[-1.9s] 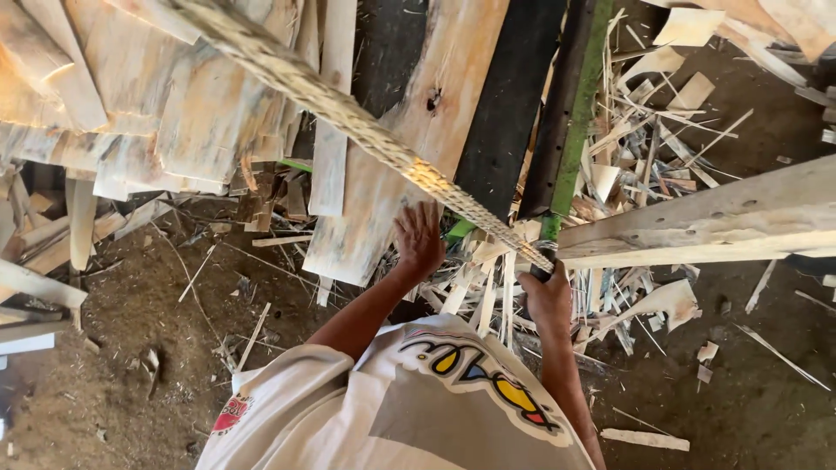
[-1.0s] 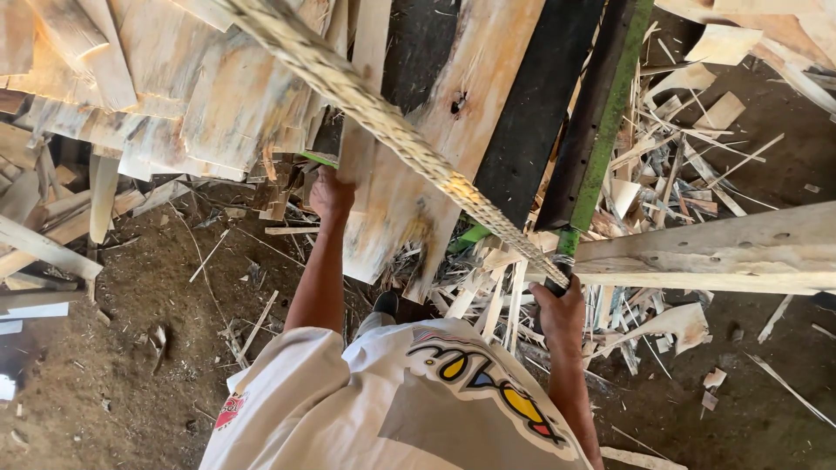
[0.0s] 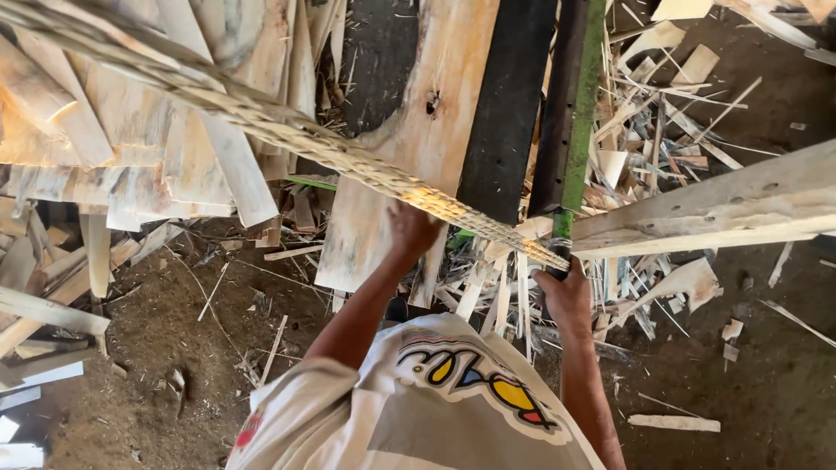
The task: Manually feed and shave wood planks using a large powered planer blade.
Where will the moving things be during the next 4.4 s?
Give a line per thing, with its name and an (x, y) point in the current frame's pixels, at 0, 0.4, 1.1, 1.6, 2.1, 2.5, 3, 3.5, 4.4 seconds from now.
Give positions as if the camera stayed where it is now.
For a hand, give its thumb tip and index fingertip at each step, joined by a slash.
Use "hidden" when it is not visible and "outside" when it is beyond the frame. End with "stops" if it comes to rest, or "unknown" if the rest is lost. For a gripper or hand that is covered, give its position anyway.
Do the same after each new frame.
wide knotted wood veneer sheet: (425, 131) (426, 130) (433, 127) (483, 153) (497, 154) (498, 158) (488, 147) (484, 133) (488, 148)
green cutter blade lever with black handle: (575, 120) (572, 113) (582, 112) (587, 118) (595, 117) (591, 117) (593, 127) (615, 98) (583, 116)
left hand: (445, 216)/(424, 186) (400, 203)/(364, 187) (362, 197)/(358, 181) (400, 234)/(402, 208) (421, 242)/(422, 224) (425, 246)/(426, 227) (402, 236)/(396, 221) (396, 243)/(397, 227) (413, 249)/(409, 225)
right hand: (534, 271)/(553, 257) (531, 270)/(546, 254) (533, 270)/(549, 247) (548, 262)/(559, 245) (554, 261)/(566, 236) (545, 267)/(554, 242) (540, 270)/(553, 244) (542, 274)/(567, 240) (528, 278)/(555, 252)

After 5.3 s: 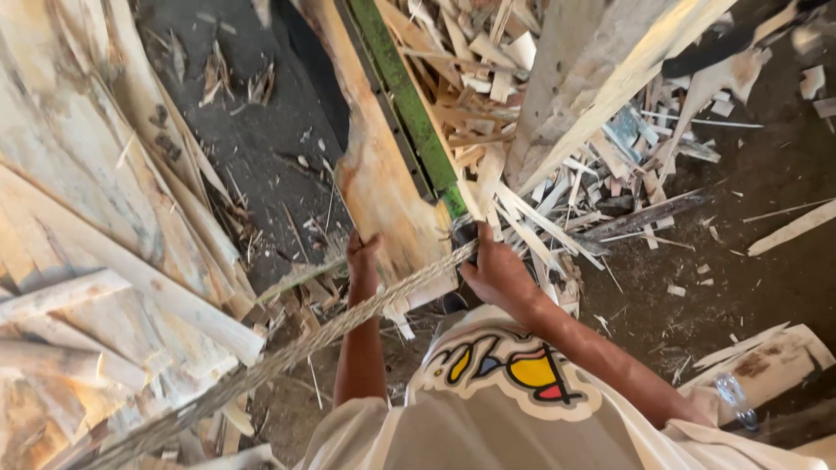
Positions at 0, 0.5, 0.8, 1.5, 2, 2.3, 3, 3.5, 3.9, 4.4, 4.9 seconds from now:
wide knotted wood veneer sheet: (370, 137) (375, 124) (378, 103) (360, 110) (361, 102) (357, 100) (362, 99) (367, 115) (407, 130) (379, 139) (329, 188)
green cutter blade lever with black handle: (405, 104) (357, 101) (353, 118) (434, 95) (431, 86) (424, 83) (429, 83) (425, 115) (424, 160) (400, 156) (391, 144)
left hand: (381, 238)/(375, 224) (378, 235)/(371, 221) (369, 198)/(364, 185) (363, 207)/(350, 192) (368, 204)/(355, 194) (365, 204)/(354, 196) (368, 200)/(360, 193) (375, 198)/(369, 193) (385, 193)/(380, 192) (379, 200)/(369, 195) (328, 301)/(316, 298)
right hand: (468, 262)/(483, 226) (463, 261)/(474, 227) (467, 269)/(480, 235) (472, 264)/(488, 223) (478, 261)/(493, 224) (478, 258)/(492, 224) (478, 257)/(494, 219) (473, 261)/(491, 225) (492, 260)/(504, 228) (480, 259)/(490, 238) (481, 244)/(477, 226)

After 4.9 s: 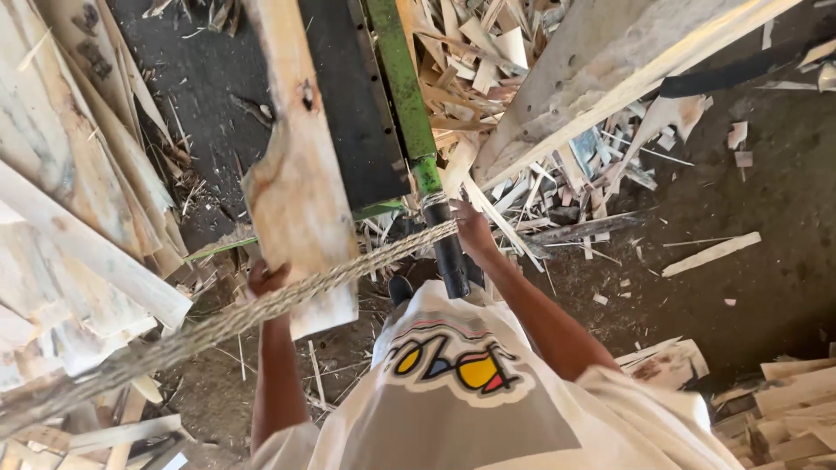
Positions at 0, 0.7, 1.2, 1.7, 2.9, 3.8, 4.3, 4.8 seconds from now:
wide knotted wood veneer sheet: (300, 137) (300, 159) (283, 184) stops
narrow tan veneer strip: (411, 59) (428, 42) (457, 52) (463, 72) (213, 192) (239, 161) (246, 159) (244, 156)
green cutter blade lever with black handle: (405, 98) (405, 98) (405, 98) (405, 98) (393, 93) (401, 95) (396, 102) (426, 104)
left hand: (286, 260)/(272, 254) (306, 283)/(279, 271) (341, 196)/(329, 176) (429, 42)/(450, 47) (244, 164)/(250, 161) (325, 134)/(318, 133) (332, 131)/(331, 133) (334, 125)/(334, 125)
right hand: (452, 221)/(450, 202) (444, 167)/(440, 170) (501, 175)/(496, 165) (512, 235)/(514, 216) (466, 228)/(472, 200) (474, 222)/(478, 193) (468, 210)/(478, 196) (476, 230)/(487, 213)

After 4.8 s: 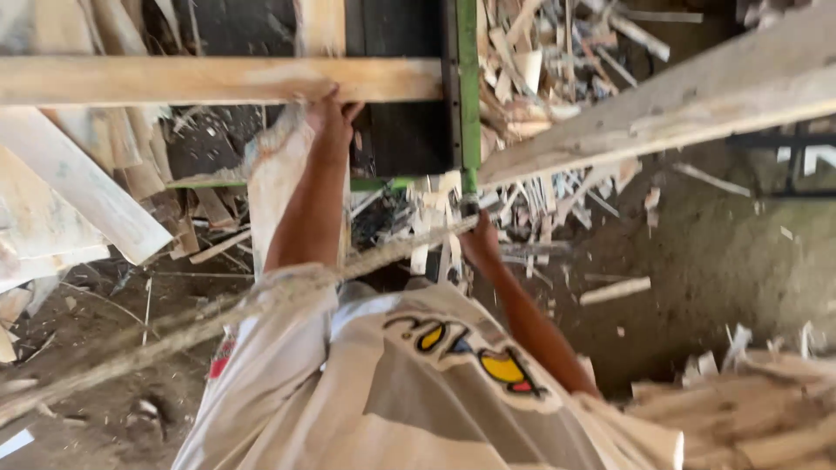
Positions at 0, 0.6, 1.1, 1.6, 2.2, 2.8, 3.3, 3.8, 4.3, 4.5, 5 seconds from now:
narrow tan veneer strip: (222, 81) (248, 92) (267, 119) (270, 138) (244, 123) (193, 163) (222, 220) (211, 106) (235, 85) (217, 99) (243, 148)
green cutter blade lever with black handle: (465, 94) (471, 58) (486, 66) (466, 79) (469, 81) (480, 94) (472, 102) (481, 135) (498, 139) (467, 106) (473, 134)
left hand: (336, 81)/(334, 81) (296, 157)/(294, 142) (200, 213)/(221, 198) (260, 206)/(274, 198) (215, 157)/(232, 139) (195, 225)/(203, 205) (192, 266)/(189, 259) (202, 112)/(193, 109) (232, 94)/(223, 91) (228, 103)/(221, 99) (234, 146)/(226, 135)
right hand: (462, 232)/(475, 218) (469, 218)/(477, 203) (478, 220)/(490, 205) (477, 219)/(485, 208) (474, 223)/(484, 208) (485, 230)/(492, 209) (480, 234)/(489, 208) (480, 235)/(490, 214) (494, 229)/(507, 205) (465, 232)/(480, 219) (496, 243)/(495, 211)

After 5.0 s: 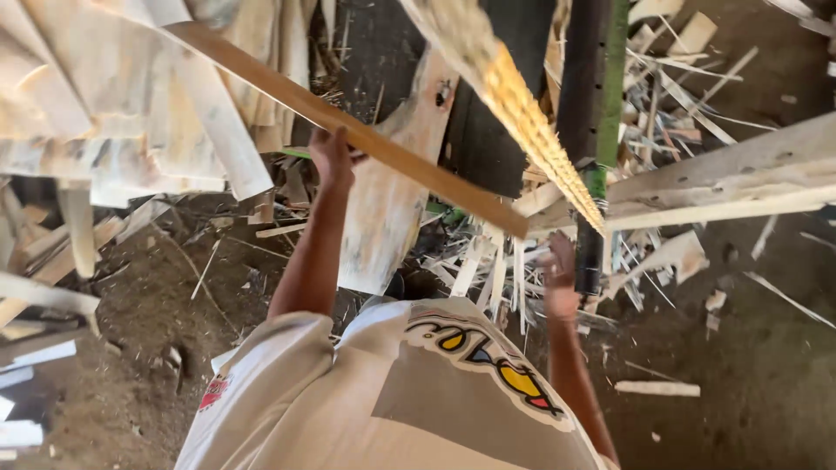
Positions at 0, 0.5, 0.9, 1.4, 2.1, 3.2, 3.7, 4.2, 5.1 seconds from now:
long narrow veneer strip: (209, 91) (209, 91) (209, 91) (209, 91) (124, 28) (246, 149) (219, 165) (302, 88) (352, 68)
narrow tan veneer strip: (350, 131) (373, 169) (368, 170) (340, 133) (181, 23) (148, 45) stops
green cutter blade lever with black handle: (600, 102) (600, 102) (600, 102) (600, 102) (600, 102) (600, 102) (600, 102) (606, 84) (580, 106)
left hand: (342, 129)/(337, 121) (404, 169)/(380, 144) (396, 168)/(368, 148) (361, 148)/(349, 133) (191, 129)/(155, 117) (129, 219)/(143, 209) (237, 174)/(234, 172) (257, 87)/(241, 82) (268, 42)/(233, 48)
right hand: (547, 259)/(551, 235) (463, 292)/(457, 289) (460, 293)/(460, 284) (435, 269)/(436, 257) (268, 139)/(284, 128) (324, 95)/(307, 110) (317, 150)/(308, 150) (592, 217)/(568, 203) (532, 238)/(545, 225)

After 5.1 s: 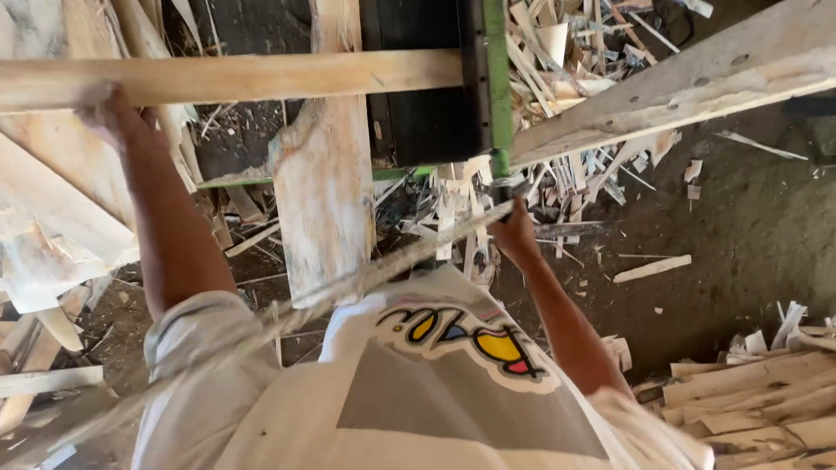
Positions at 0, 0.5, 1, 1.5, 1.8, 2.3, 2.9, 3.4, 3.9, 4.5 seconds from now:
wide knotted wood veneer sheet: (333, 124) (333, 124) (333, 124) (333, 124) (333, 124) (333, 124) (329, 120) (325, 109) (327, 107) (332, 95)
long narrow veneer strip: (229, 78) (241, 102) (369, 103) (375, 130) (361, 140) (184, 208) outside stops
green cutter blade lever with black handle: (492, 85) (491, 38) (487, 46) (492, 52) (476, 20) outside (498, 10) (507, 21) stops
left hand: (110, 85)/(74, 103) (116, 40)/(48, 21) (388, 213)/(375, 196) (395, 235)/(397, 227) (393, 230)/(379, 210) (220, 271)/(225, 238) (311, 234)/(263, 220) (385, 219)/(347, 180) (359, 203)/(335, 167) (326, 173)/(331, 161)
right hand: (490, 220)/(500, 199) (493, 225)/(502, 210) (485, 213)/(494, 198) (489, 215)/(497, 201) (491, 208)/(499, 191) (506, 208)/(514, 197) (540, 213)/(513, 201) (407, 251)/(403, 245) (403, 255)/(399, 247) (422, 244)/(409, 229)

